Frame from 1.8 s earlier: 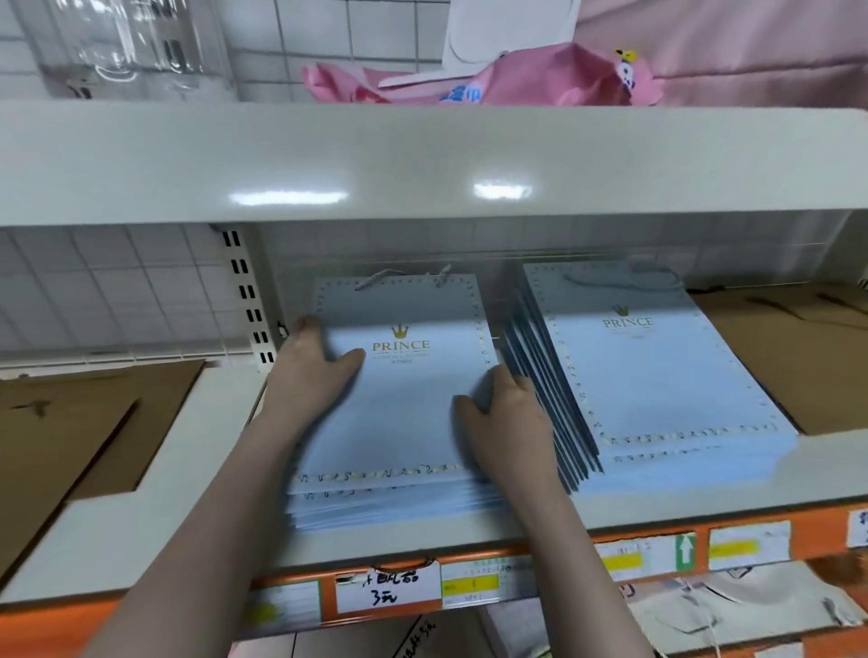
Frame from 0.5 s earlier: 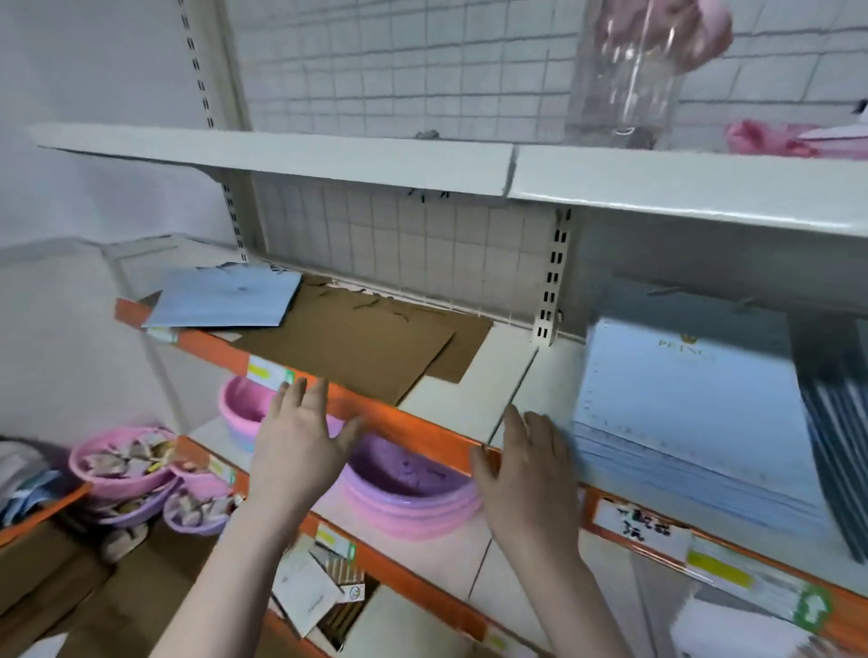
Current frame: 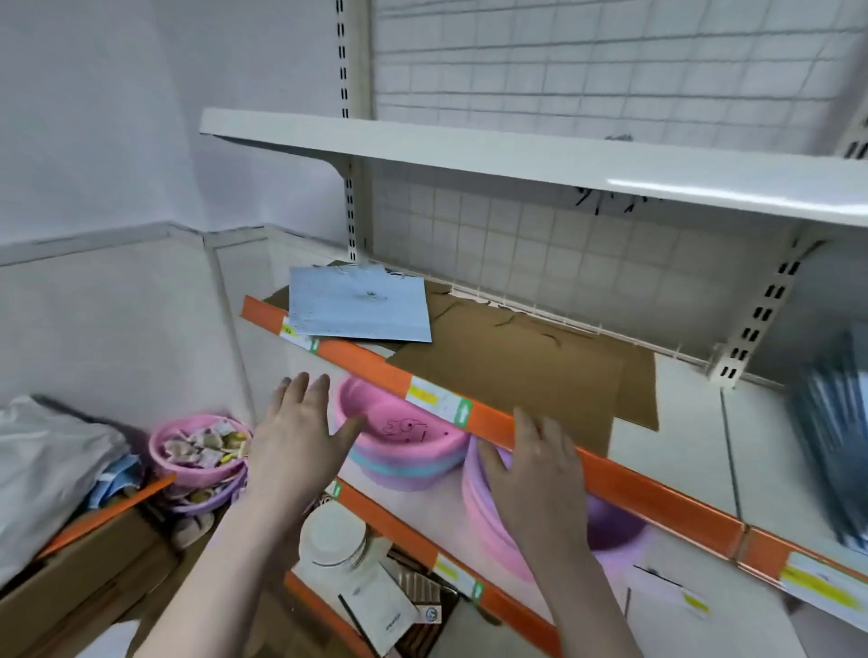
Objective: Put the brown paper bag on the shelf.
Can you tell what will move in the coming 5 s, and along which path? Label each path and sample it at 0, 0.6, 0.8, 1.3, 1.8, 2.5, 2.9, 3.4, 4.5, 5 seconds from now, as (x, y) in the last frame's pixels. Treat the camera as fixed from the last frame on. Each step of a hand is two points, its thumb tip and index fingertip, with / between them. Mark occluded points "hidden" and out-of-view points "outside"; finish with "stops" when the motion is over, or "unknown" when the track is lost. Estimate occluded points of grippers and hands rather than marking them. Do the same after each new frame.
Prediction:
blue PRINCE paper bag: (366, 305) (367, 305) (366, 312) (373, 309) (370, 390) outside hidden outside outside outside
left hand: (362, 406)/(321, 366) (355, 293)/(326, 279) (364, 297)/(330, 291) (361, 286)/(332, 278) (350, 347)/(349, 320) outside/(854, 566) outside outside outside outside
right hand: (477, 468)/(513, 439) (409, 302)/(436, 286) (401, 299)/(432, 290) (405, 310)/(435, 317) (422, 400)/(453, 402) outside unknown

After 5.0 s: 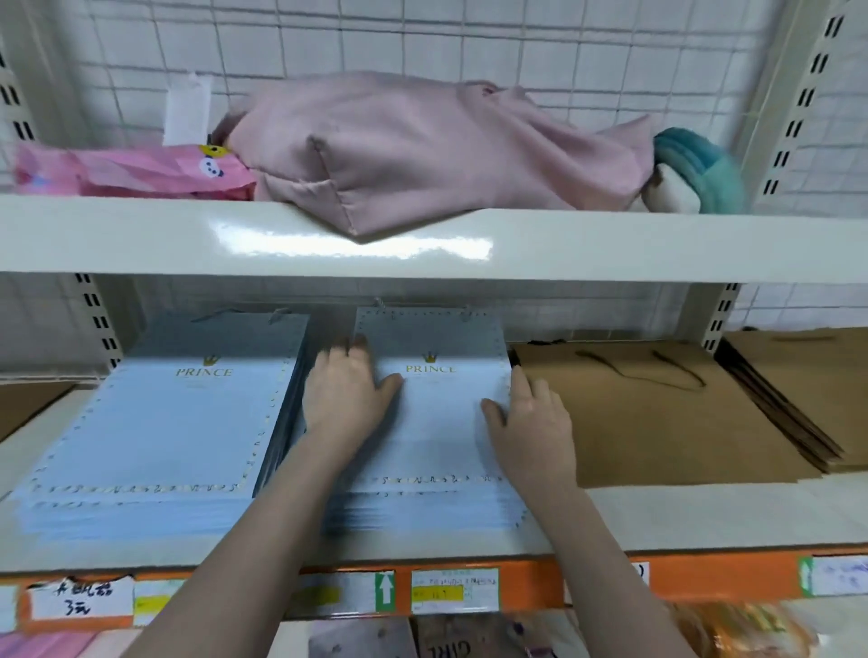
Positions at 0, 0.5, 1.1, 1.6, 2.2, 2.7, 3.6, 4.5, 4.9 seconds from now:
blue PRINCE paper bag: outside outside outside outside outside outside outside outside (177, 406)
left hand: (399, 366)/(356, 343) (160, 628)/(86, 581) unknown
right hand: (487, 393)/(516, 362) (339, 552)/(370, 488) outside outside outside outside outside outside (139, 418)/(213, 415)

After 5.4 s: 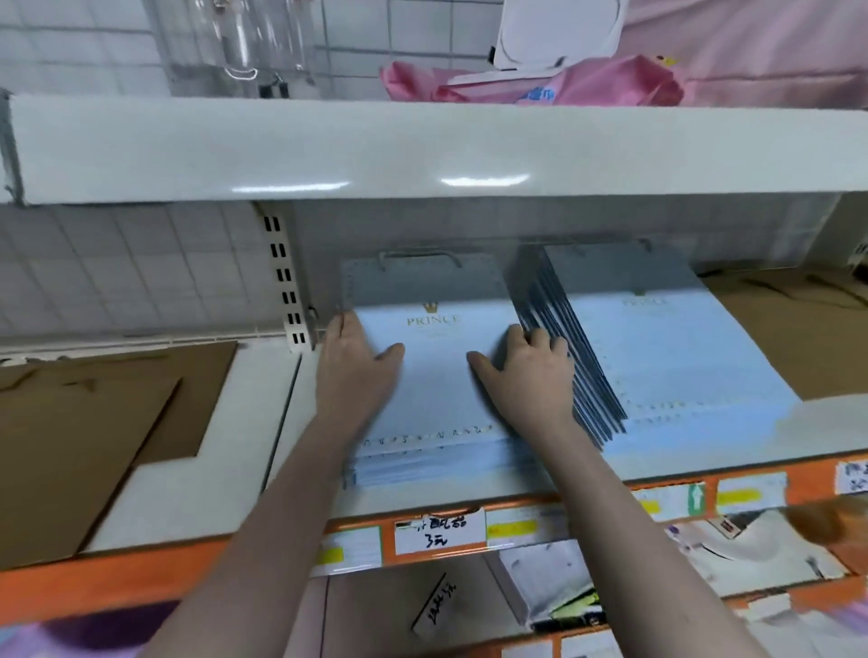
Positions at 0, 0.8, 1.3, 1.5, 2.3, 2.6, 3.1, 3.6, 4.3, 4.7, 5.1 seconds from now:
brown paper bag: (65, 461) (65, 461) (65, 461) (65, 461) (1, 467) outside outside (17, 585) outside outside outside
left hand: (393, 343)/(352, 312) (399, 327)/(346, 310) (206, 484)/(113, 477) (29, 539)/outside outside outside outside outside outside/(555, 611) outside/(826, 404) outside
right hand: (473, 349)/(518, 331) (481, 334)/(523, 298) (359, 451)/(384, 395) (237, 516)/(268, 455) (5, 477)/(93, 430) (17, 472)/(114, 432) (14, 448)/(111, 418) (79, 625)/(198, 571) outside outside outside

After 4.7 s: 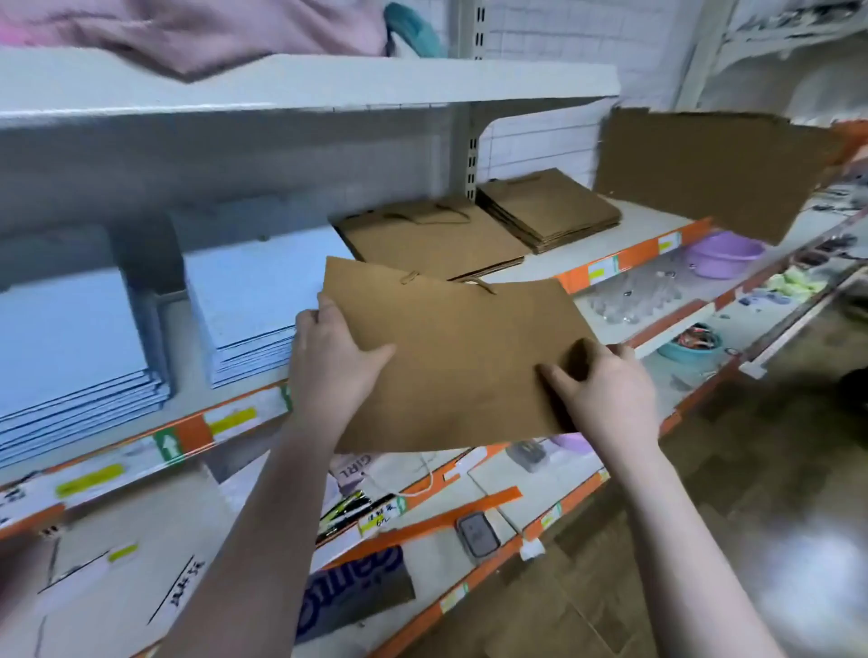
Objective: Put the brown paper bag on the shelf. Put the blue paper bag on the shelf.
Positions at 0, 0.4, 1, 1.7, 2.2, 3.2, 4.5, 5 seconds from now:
brown paper bag: (454, 360) (529, 284) (593, 236) (550, 204) (549, 208) (557, 201) stops
left hand: (394, 340)/(325, 293) (492, 268)/(435, 239) (567, 225)/(521, 209) (528, 203)/(494, 195) (524, 207)/(491, 201) (561, 257)/(537, 245) unknown
right hand: (543, 359)/(577, 361) (598, 282)/(616, 282) (640, 225)/(644, 221) (586, 195)/(588, 197) (586, 200)/(586, 192) (598, 253)/(590, 236) outside outside

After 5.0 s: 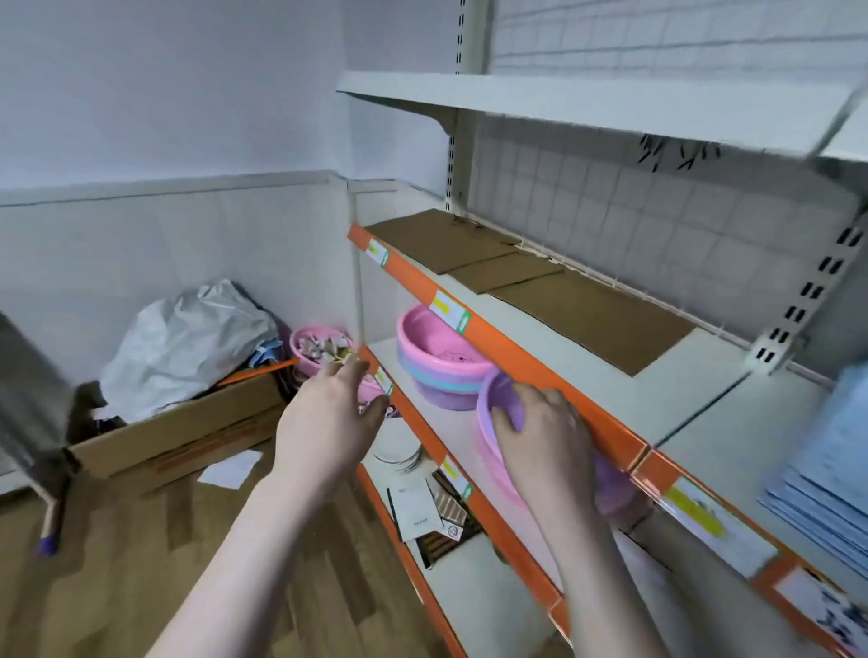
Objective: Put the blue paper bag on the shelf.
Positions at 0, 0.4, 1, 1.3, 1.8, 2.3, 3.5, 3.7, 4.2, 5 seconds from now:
brown paper bag: (437, 241) (437, 241) (437, 241) (432, 245) (432, 241) (404, 221) (399, 394) (438, 478) outside hidden
left hand: (383, 391)/(366, 355) (350, 265)/(347, 243) (403, 221)/(400, 210) (423, 229)/(414, 225) (418, 217)/(417, 202) (386, 193)/(391, 174) (401, 339)/(430, 284) (440, 393)/(473, 319) (796, 562)/(783, 416) unknown
right hand: (501, 407)/(513, 395) (428, 305)/(454, 293) (442, 243)/(470, 244) (442, 245)/(474, 247) (444, 248)/(480, 254) (430, 226)/(463, 229) (413, 447)/(447, 498) (474, 592)/outside unknown

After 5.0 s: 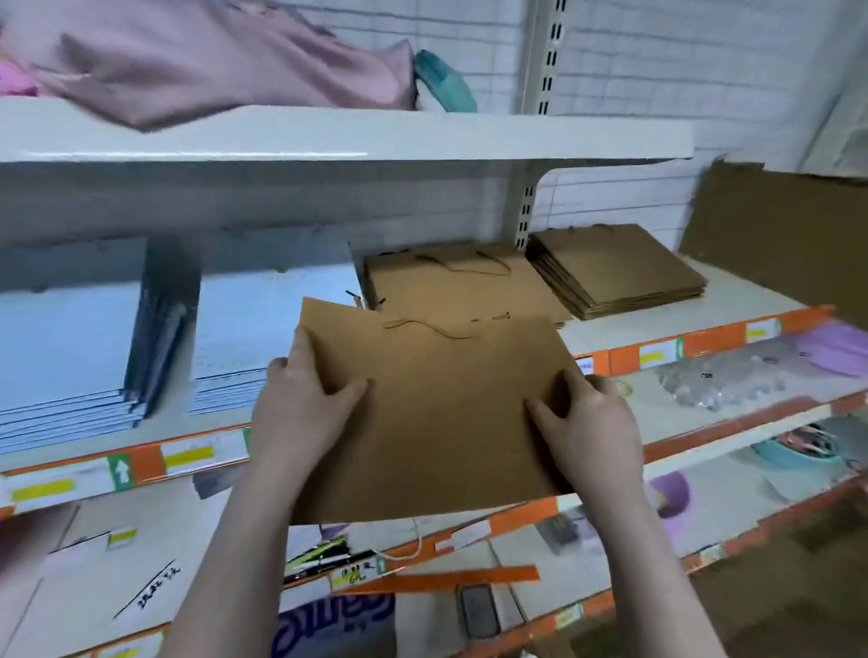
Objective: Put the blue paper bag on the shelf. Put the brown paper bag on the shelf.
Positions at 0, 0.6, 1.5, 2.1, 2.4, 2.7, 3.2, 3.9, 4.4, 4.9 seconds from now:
brown paper bag: (431, 414) (506, 341) (468, 296) (460, 297) (463, 296) (481, 295) (492, 293) hidden hidden hidden
left hand: (364, 373)/(301, 320) (447, 319)/(394, 283) (414, 284)/(374, 268) (401, 283)/(369, 278) (403, 284)/(378, 280) (430, 280)/(394, 257) (406, 362)/(366, 339) outside outside outside
right hand: (532, 393)/(562, 381) (574, 319)/(588, 307) (518, 280)/(527, 272) (510, 277)/(522, 274) (512, 276)/(525, 266) (520, 275)/(531, 255) (492, 343)/(498, 315) (48, 615)/(56, 533) outside outside

